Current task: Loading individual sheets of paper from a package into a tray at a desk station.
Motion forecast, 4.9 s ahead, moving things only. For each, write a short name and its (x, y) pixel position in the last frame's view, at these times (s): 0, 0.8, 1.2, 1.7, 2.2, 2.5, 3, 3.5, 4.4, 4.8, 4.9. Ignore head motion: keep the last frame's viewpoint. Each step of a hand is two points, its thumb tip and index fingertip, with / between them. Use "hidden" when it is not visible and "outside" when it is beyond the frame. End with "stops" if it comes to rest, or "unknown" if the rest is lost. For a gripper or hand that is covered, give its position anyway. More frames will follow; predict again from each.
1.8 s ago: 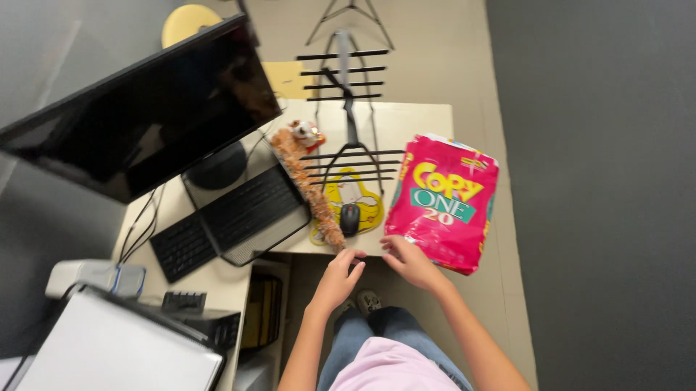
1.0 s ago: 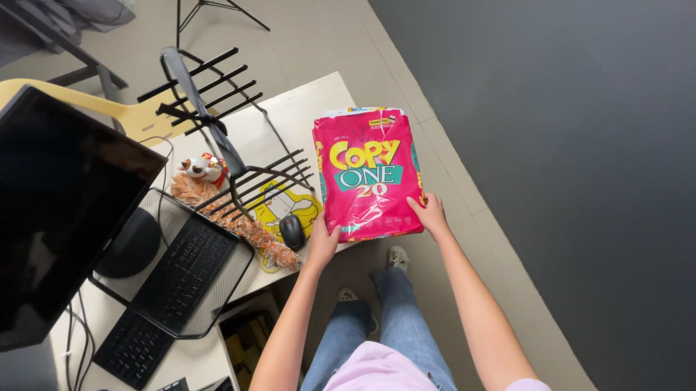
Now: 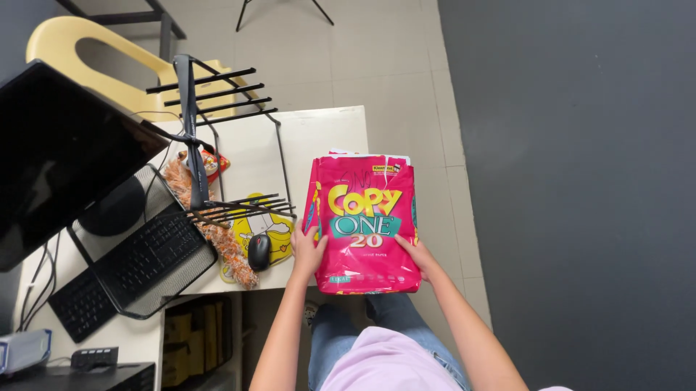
pink Copy One paper package (long): (367, 225) (382, 227) (382, 227) (386, 227) (396, 226) (399, 231) (372, 227) (387, 190) hidden hidden hidden
pink Copy One paper package (short): (312, 206) (316, 209) (319, 213) (324, 211) (337, 201) (338, 204) (321, 206) (352, 216) (338, 223) (332, 226) (329, 223)
left hand: (325, 241)/(317, 230) (334, 232)/(335, 235) (312, 231)/(296, 234) (313, 220)/(305, 235) (342, 224)/(328, 216) (340, 230)/(323, 218) (323, 244)/(302, 225) (339, 237)/(329, 222) (301, 238)/(301, 235) (295, 243)/(288, 232) (293, 244)/(285, 231)
right hand: (397, 237)/(393, 235) (413, 236)/(409, 231) (414, 237)/(410, 232) (416, 237)/(412, 234) (427, 237)/(421, 234) (430, 241)/(421, 241) (399, 232)/(395, 228) (390, 235)/(391, 237) (363, 230)/(373, 227) (352, 233)/(368, 230) (348, 233)/(364, 231)

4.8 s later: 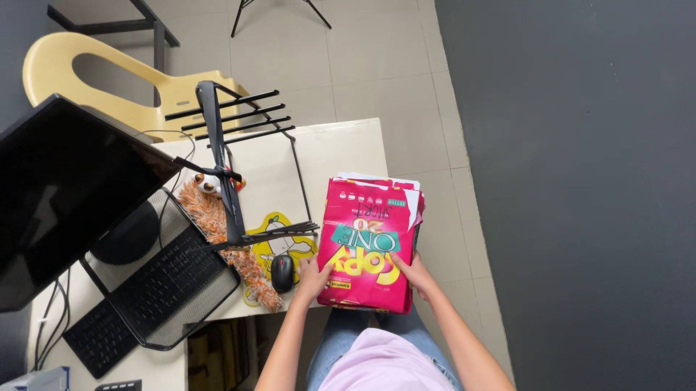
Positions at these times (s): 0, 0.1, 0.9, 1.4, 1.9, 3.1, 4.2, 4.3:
left hand: (330, 263)/(320, 251) (328, 265)/(318, 250) (345, 251)/(326, 233) (368, 202)/(354, 177) (364, 195)/(341, 173) (360, 195)/(348, 177) stops
right hand: (392, 252)/(404, 247) (388, 253)/(400, 247) (392, 199)/(394, 186) (368, 180)/(367, 178) (365, 182)/(361, 179) (361, 183)/(361, 181) (358, 183)/(359, 188) (358, 183)/(359, 188)

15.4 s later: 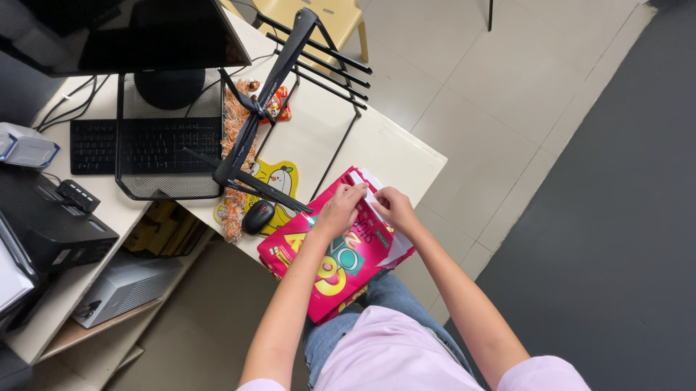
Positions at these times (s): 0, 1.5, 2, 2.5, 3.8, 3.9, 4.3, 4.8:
white paper sheet: hidden (374, 194) (402, 195) (402, 226) (252, 302) (240, 299) (207, 267) (171, 188)
left hand: (355, 210)/(364, 193) (355, 219)/(361, 206) (362, 203)/(355, 175) (357, 226)/(356, 215) (168, 276)/(174, 264) (148, 274)/(152, 265) (110, 242)/(116, 241) (81, 163)/(124, 171)
right hand: (372, 204)/(378, 199) (379, 198)/(382, 205) (432, 171)/(436, 168) (441, 275)/(459, 243) (293, 300)/(293, 288) (273, 295)/(271, 281) (226, 254)/(228, 241) (182, 185)/(187, 180)

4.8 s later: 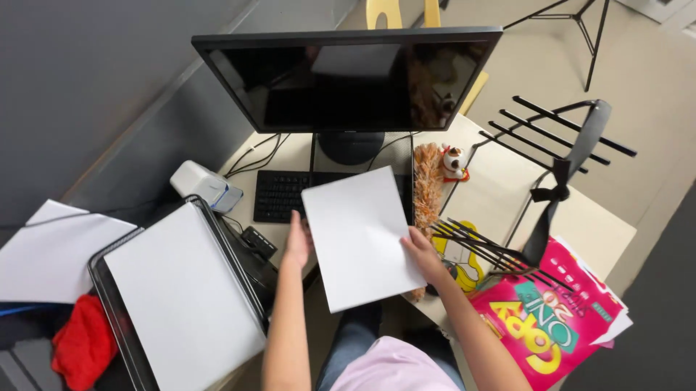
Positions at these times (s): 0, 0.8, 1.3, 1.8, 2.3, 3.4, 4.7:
pink Copy One paper package (short): (547, 318) (547, 318) (547, 318) (547, 318) (527, 316) (544, 321) (595, 350)
white paper sheet: (361, 238) (365, 192) (359, 188) (353, 188) stops
white paper sheet: hidden hidden hidden hidden hidden (591, 286) (655, 381)
left hand: (293, 210)/(317, 218) (324, 207)/(322, 202) (336, 220)/(325, 198) (427, 300)/(432, 295) (532, 370)/(545, 330) (532, 357)/(538, 327) (577, 333)/(570, 319)
right hand: (398, 239)/(393, 233) (394, 208)/(404, 189) (385, 217)/(392, 198) (452, 308)/(447, 296) (590, 309)/(600, 296) (614, 307)/(614, 298) outside

